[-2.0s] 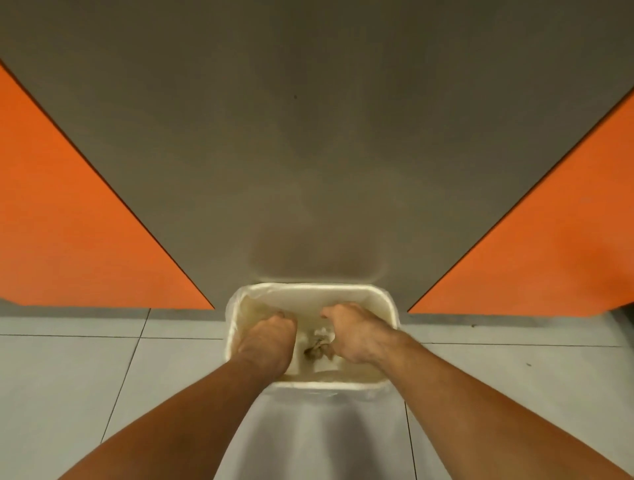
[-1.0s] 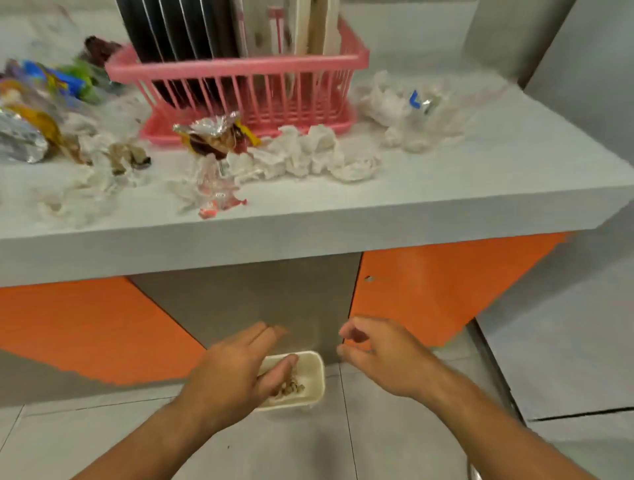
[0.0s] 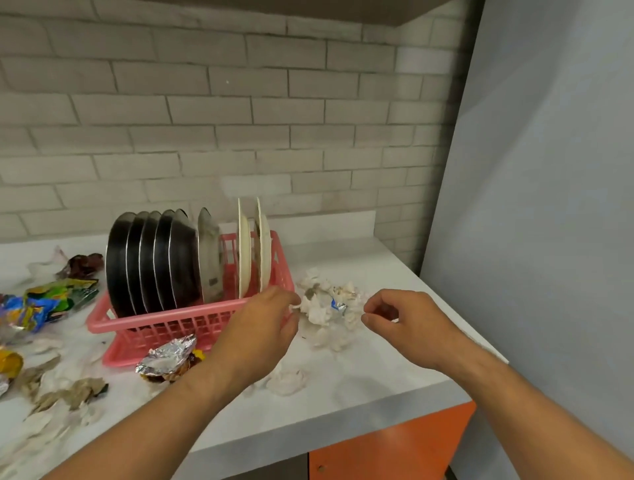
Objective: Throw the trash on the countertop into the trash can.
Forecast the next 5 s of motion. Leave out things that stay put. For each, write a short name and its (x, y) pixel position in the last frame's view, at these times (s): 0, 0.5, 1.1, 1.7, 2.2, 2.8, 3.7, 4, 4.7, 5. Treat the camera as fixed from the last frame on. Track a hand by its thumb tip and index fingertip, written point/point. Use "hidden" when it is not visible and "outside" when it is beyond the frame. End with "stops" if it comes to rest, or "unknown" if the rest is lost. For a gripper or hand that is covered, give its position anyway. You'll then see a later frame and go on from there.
twisted brown paper scrap: hidden (319, 289) (319, 289) (319, 289) (319, 289) (319, 289) (319, 289) (319, 289) (316, 268) (336, 254)
clear wrapper with red tip: hidden hidden hidden hidden (331, 282) (334, 254) (329, 215) (328, 200) (319, 216) (327, 214)
small white tissue scrap: hidden hidden (336, 274) (329, 268) (359, 245) (348, 269) (365, 240) (345, 261) (326, 260) (343, 246)
left hand: (298, 308)/(303, 298) (313, 261)/(327, 248) (311, 280)/(309, 285) (309, 253)/(318, 255) (320, 287)/(312, 291) (323, 248)/(320, 252) (322, 211)/(334, 210) (324, 201)/(326, 193) (316, 215)/(318, 207) (348, 211)/(330, 216)
right hand: (363, 315)/(365, 319) (375, 261)/(375, 263) (355, 269)/(349, 265) (334, 269)/(326, 273) (358, 247)/(347, 251) (339, 280)/(339, 271) (355, 241)/(357, 249) (332, 264)/(333, 267) (319, 266)/(328, 273) (341, 248)/(336, 254)

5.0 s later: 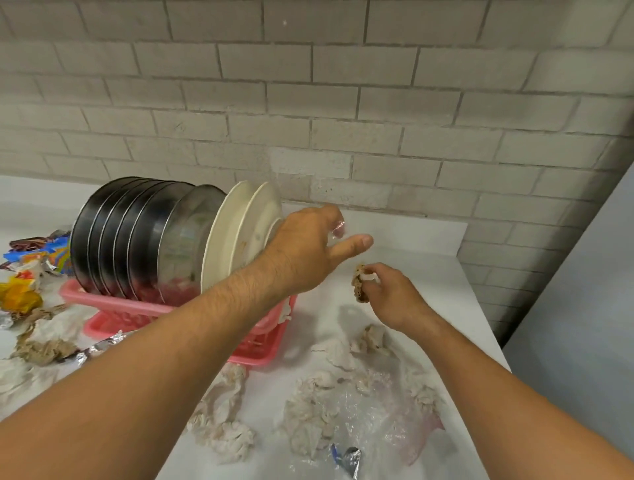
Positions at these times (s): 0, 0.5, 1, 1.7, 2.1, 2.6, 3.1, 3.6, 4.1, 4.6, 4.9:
twisted brown paper scrap: (359, 284) (215, 378) hidden hidden hidden hidden hidden hidden hidden hidden hidden
clear wrapper with red tip: (338, 230) (226, 284) (72, 391) hidden hidden hidden outside hidden hidden hidden hidden
left hand: (368, 234)/(341, 234) (241, 280)/(237, 286) (88, 394)/(76, 424) outside outside outside outside outside outside outside (237, 444)/(265, 406)
right hand: (368, 277)/(359, 285) (330, 328)/(310, 339) (245, 435)/(196, 428) outside outside outside outside outside outside outside (297, 456)/(301, 442)

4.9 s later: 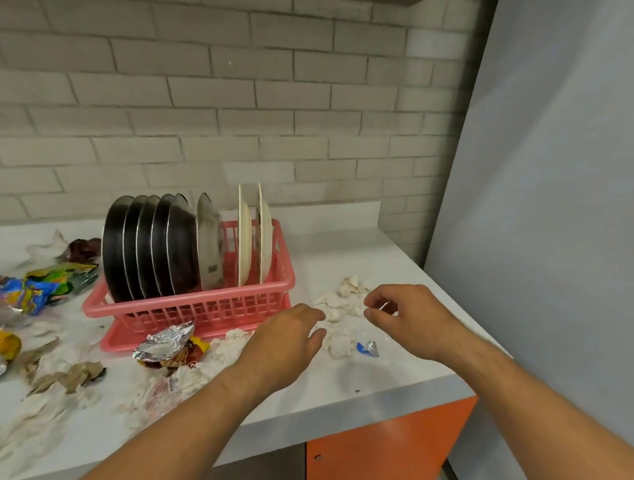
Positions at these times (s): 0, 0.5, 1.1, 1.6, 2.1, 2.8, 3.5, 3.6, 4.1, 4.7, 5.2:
stained tissue wad: (349, 287) (349, 287) (349, 287) (347, 286) (379, 255) (354, 268) (336, 258) (340, 253) (328, 271) (327, 415) outside
white tissue piece: hidden hidden hidden hidden hidden (334, 247) (298, 262) (291, 265) (254, 281) (224, 450) outside
left hand: (327, 324)/(328, 307) (315, 312)/(327, 304) (296, 285)/(285, 269) (302, 274)/(300, 273) (355, 278)/(340, 281) (328, 250)/(331, 252) (325, 251)/(327, 256) (320, 251)/(321, 257) (272, 279)/(273, 278) (271, 419)/(250, 448) outside
right hand: (367, 308)/(363, 306) (370, 271)/(365, 272) (377, 271)/(365, 257) (354, 285)/(343, 279) (378, 262)/(379, 252) (349, 271)/(342, 270) (339, 257)/(326, 262) (340, 254)/(330, 256) (314, 273)/(318, 272) (311, 420)/(312, 430) outside

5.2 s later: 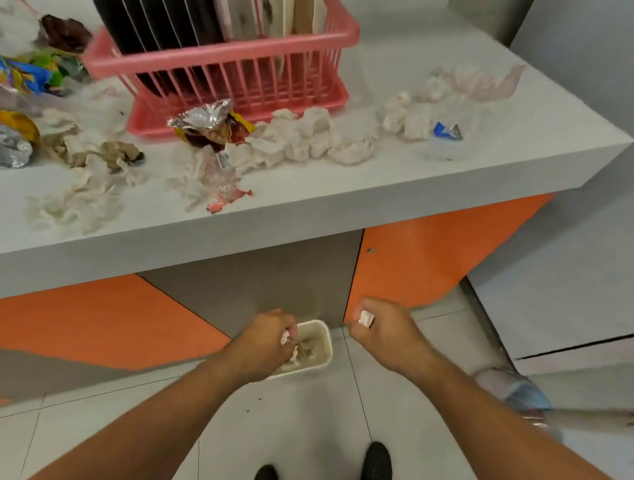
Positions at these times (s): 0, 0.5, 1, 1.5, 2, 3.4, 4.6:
stained tissue wad: (366, 318) (295, 346) (312, 358) (312, 358) hidden hidden hidden
white tissue piece: (285, 337) (261, 360) (292, 366) (292, 366) hidden hidden hidden
left hand: (291, 342)/(296, 339) (266, 361)/(269, 356) (306, 348)/(306, 348) (304, 341)/(302, 347) (434, 232)/(419, 241) (452, 8)/(450, 13) (464, 16)/(461, 27)
right hand: (354, 326)/(357, 331) (286, 351)/(292, 350) (315, 337)/(310, 338) (326, 338)/(324, 342) (453, 256)/(457, 264) (495, 51)/(490, 51) (512, 53)/(531, 74)

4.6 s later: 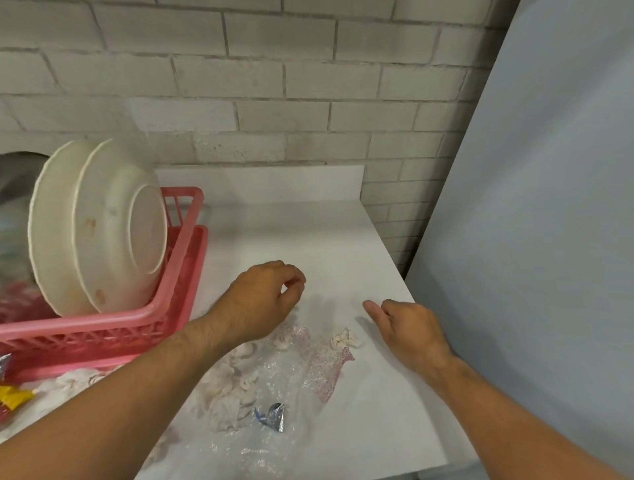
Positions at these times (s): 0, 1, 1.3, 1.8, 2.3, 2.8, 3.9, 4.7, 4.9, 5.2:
crumpled white tissue: (344, 339) (373, 303) (374, 298) (352, 299) hidden hidden hidden outside outside outside
white tissue wad: (228, 371) (228, 371) (228, 371) (228, 371) (228, 371) hidden outside outside outside outside
left hand: (300, 278)/(306, 279) (282, 338)/(275, 325) (277, 330)/(279, 321) (278, 331)/(280, 310) (231, 294)/(209, 301) (234, 336)/(234, 329) outside outside outside outside
right hand: (370, 302)/(391, 328) (363, 301)/(361, 299) (352, 280)/(371, 311) (333, 279)/(345, 311) (284, 276)/(313, 320) (264, 325)/(276, 364) (237, 446)/outside outside outside outside

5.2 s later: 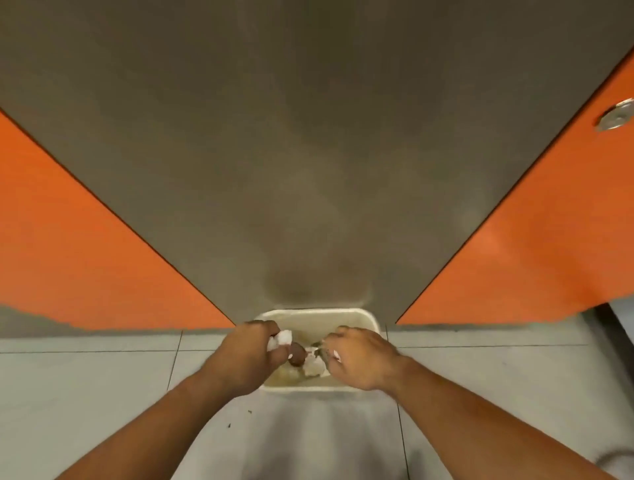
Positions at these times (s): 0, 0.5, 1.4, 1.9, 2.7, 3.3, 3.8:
white tissue wad: (280, 339) (313, 362) hidden hidden hidden hidden hidden
left hand: (291, 345)/(283, 352) (321, 360)/(313, 340) unknown
right hand: (329, 356)/(334, 355) (351, 340)/(343, 339) unknown

